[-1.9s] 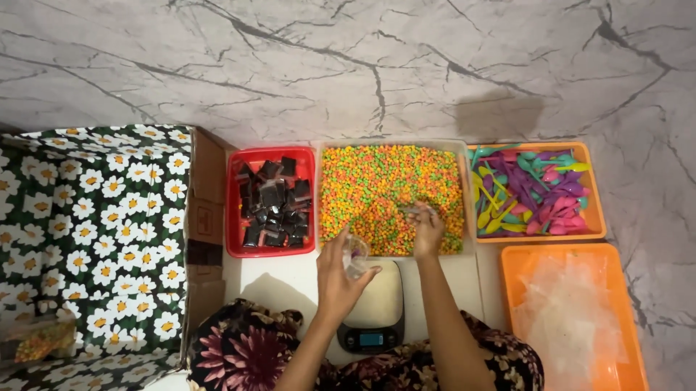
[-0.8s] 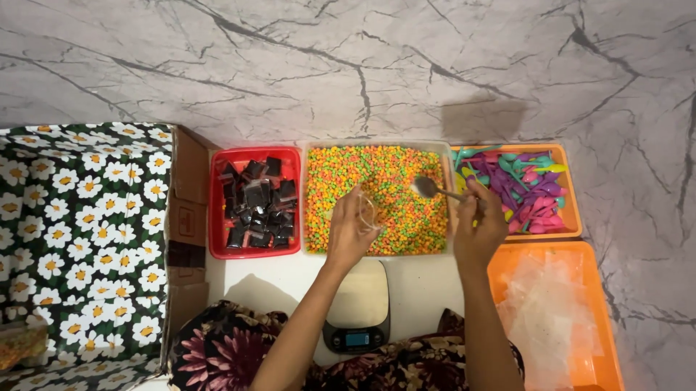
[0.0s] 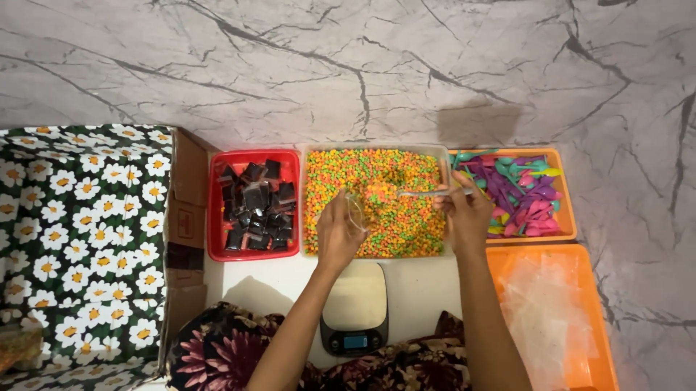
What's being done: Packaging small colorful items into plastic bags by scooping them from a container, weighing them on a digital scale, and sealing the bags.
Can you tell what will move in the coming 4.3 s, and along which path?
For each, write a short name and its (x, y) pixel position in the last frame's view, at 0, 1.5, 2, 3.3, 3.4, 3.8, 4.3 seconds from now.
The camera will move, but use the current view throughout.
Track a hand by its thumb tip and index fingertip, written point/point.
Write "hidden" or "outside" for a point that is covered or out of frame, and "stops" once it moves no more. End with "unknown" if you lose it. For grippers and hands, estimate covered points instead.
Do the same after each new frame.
metal spoon: (419, 193) (430, 194) (421, 199) (431, 231) stops
clear plastic bag: (356, 214) (366, 209) (379, 203) (369, 257) (371, 265) (386, 291) (382, 287)
left hand: (368, 234)/(343, 189) (381, 226)/(359, 182) (393, 221)/(373, 172) (374, 252)/(370, 235) (372, 258)/(372, 247) (305, 303)/(299, 279) (306, 314)/(303, 313)
right hand: (453, 188)/(457, 174) (471, 192)/(475, 177) (434, 211)/(437, 191) (417, 253)/(431, 226) (394, 271)/(402, 241) (422, 297)/(432, 278) (412, 306)/(421, 291)

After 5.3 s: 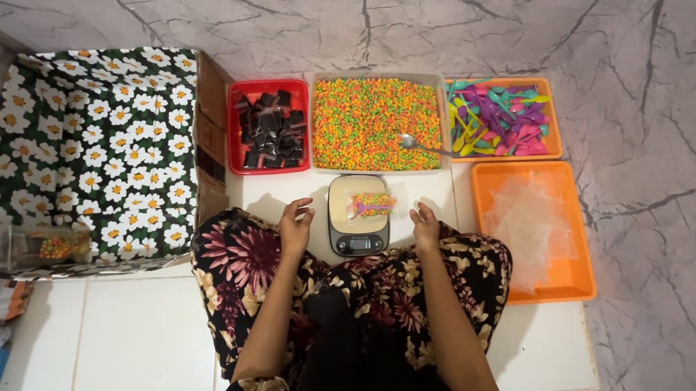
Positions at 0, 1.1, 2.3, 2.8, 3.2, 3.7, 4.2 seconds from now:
clear plastic bag: (375, 204) (375, 204) (300, 180) (301, 175) (325, 190) (349, 212) (357, 222)
dark chocolate sachet: hidden hidden hidden (225, 110) (296, 157) (338, 201) (350, 222)
left hand: (313, 211)/(312, 201) (312, 209)/(311, 199) (248, 118)/(240, 119) (232, 110)/(230, 108) (290, 154)/(290, 151) (329, 193)/(330, 188) (342, 218)/(342, 215)
right hand: (412, 208)/(421, 202) (391, 213)/(399, 207) (291, 175)/(290, 166) (297, 170)/(295, 163) (327, 178)/(322, 171) (361, 219)/(353, 211) (375, 234)/(365, 228)

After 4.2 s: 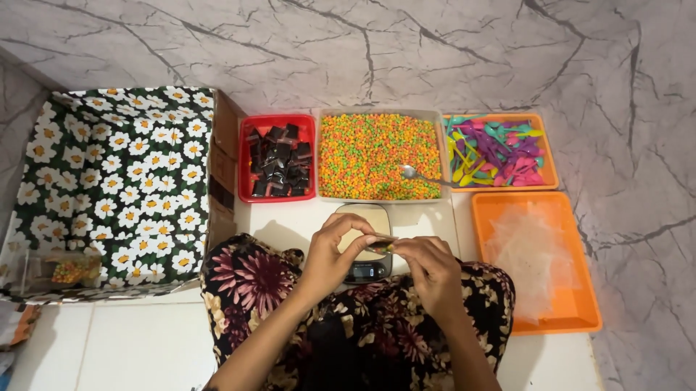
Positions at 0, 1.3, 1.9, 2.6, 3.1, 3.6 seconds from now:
clear plastic bag: (380, 247) (386, 255) (383, 262) (384, 268) (389, 283) (394, 299)
dark chocolate sachet: (381, 243) (380, 252) (380, 266) (371, 266) (372, 276) (376, 284)
left hand: (373, 240)/(373, 237) (368, 259)/(368, 258) (367, 260)/(364, 238) (384, 266)/(390, 248) (392, 279)/(396, 264) (394, 286)/(397, 272)
right hand: (403, 256)/(394, 249) (409, 265)/(401, 260) (408, 276)/(396, 271) (409, 273)/(409, 263) (411, 278)/(417, 267) (411, 290)/(424, 269)

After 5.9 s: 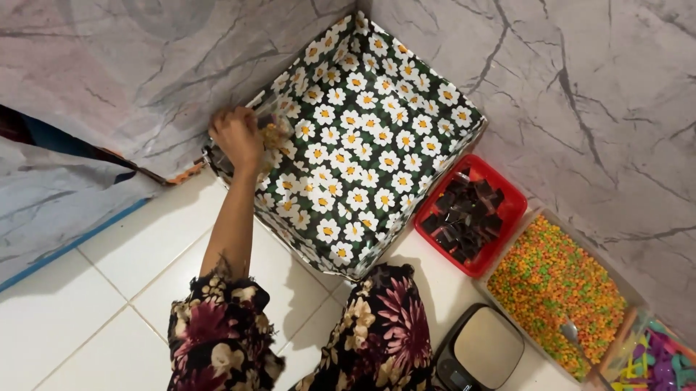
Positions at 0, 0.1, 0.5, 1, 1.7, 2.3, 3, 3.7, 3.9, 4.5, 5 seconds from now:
left hand: (253, 121)/(252, 117) (252, 121)/(251, 116) (262, 125)/(251, 106) (443, 292)/(450, 269) (475, 363)/(485, 330) (461, 354)/(474, 331) outside outside outside outside outside

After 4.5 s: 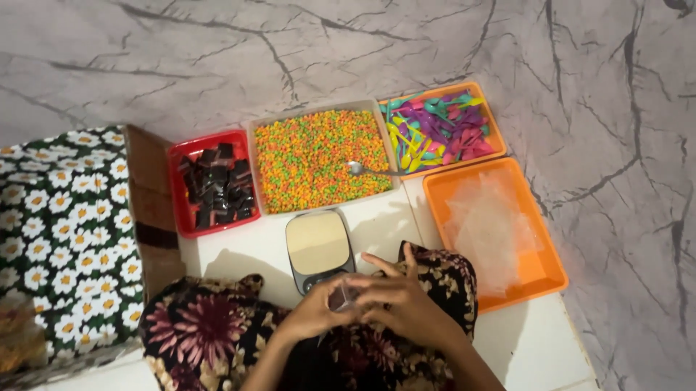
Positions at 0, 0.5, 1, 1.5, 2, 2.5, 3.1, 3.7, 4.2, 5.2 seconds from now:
metal spoon: (377, 172) (377, 172) (377, 172) (377, 172) (377, 172) (377, 172) (379, 171) (355, 157) (358, 136) (355, 167)
clear plastic bag: (344, 296) (342, 247) (353, 218) (364, 216) (347, 268) (319, 297) (285, 253) (277, 208) (293, 161) (277, 184)
teal plastic spoon: hidden hidden hidden (438, 133) (349, 265) (328, 291) (281, 252) (274, 203) (274, 195) (275, 181)
left hand: (352, 318)/(363, 286) (360, 261)/(347, 230) (371, 231)/(360, 201) (379, 234)/(370, 200) (355, 289)/(360, 252) (337, 319)/(341, 271) (304, 264)/(289, 234) (295, 216)/(277, 186) (311, 173)/(289, 143) (298, 188)/(272, 167)
right hand: (361, 319)/(359, 308) (418, 177)/(417, 167) (410, 160)/(413, 153) (436, 154)/(439, 147) (384, 253)/(371, 243) (334, 264)/(322, 266) (398, 180)/(400, 166) (366, 147)/(360, 145) (383, 113)/(379, 106) (363, 156)/(362, 150)

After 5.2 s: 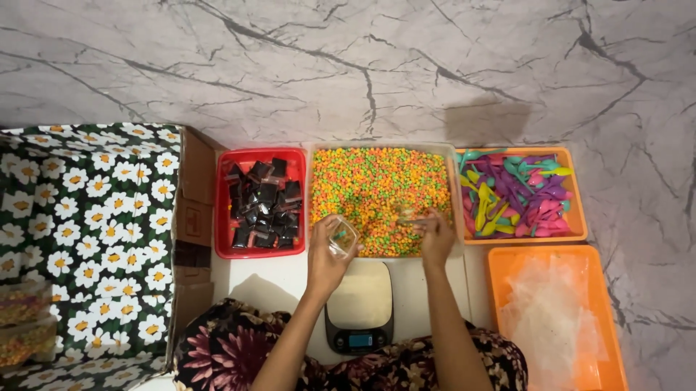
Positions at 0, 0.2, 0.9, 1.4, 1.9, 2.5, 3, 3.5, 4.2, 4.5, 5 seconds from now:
metal spoon: (415, 220) (414, 213) (439, 192) (432, 186) (430, 200) (441, 196) (429, 225) (431, 201) (439, 236) (425, 237) hidden
clear plastic bag: (341, 238) (350, 232) (364, 214) (346, 238) (366, 223) (375, 213) (351, 227) (371, 213) (368, 216) (380, 224) (376, 273)
teal plastic spoon: (340, 235) (350, 230) (362, 214) (345, 236) hidden hidden hidden hidden hidden hidden hidden
left hand: (364, 248)/(340, 218) (370, 244)/(349, 210) (380, 228)/(363, 192) (369, 251)/(344, 215) (379, 235)/(362, 203) (392, 227)/(374, 189) (374, 242)/(353, 208) (386, 228)/(372, 190) (378, 216)/(363, 190) (387, 225)/(383, 203) (380, 264)/(384, 245)
right hand: (433, 217)/(432, 208) (449, 211)/(447, 205) (477, 191)/(475, 171) (453, 187)/(447, 181) (465, 188)/(462, 181) (468, 197)/(471, 173) (453, 219)/(456, 211) (469, 193)/(470, 177) (467, 244)/(474, 232) (424, 233)/(447, 207) (390, 270)/(400, 251)

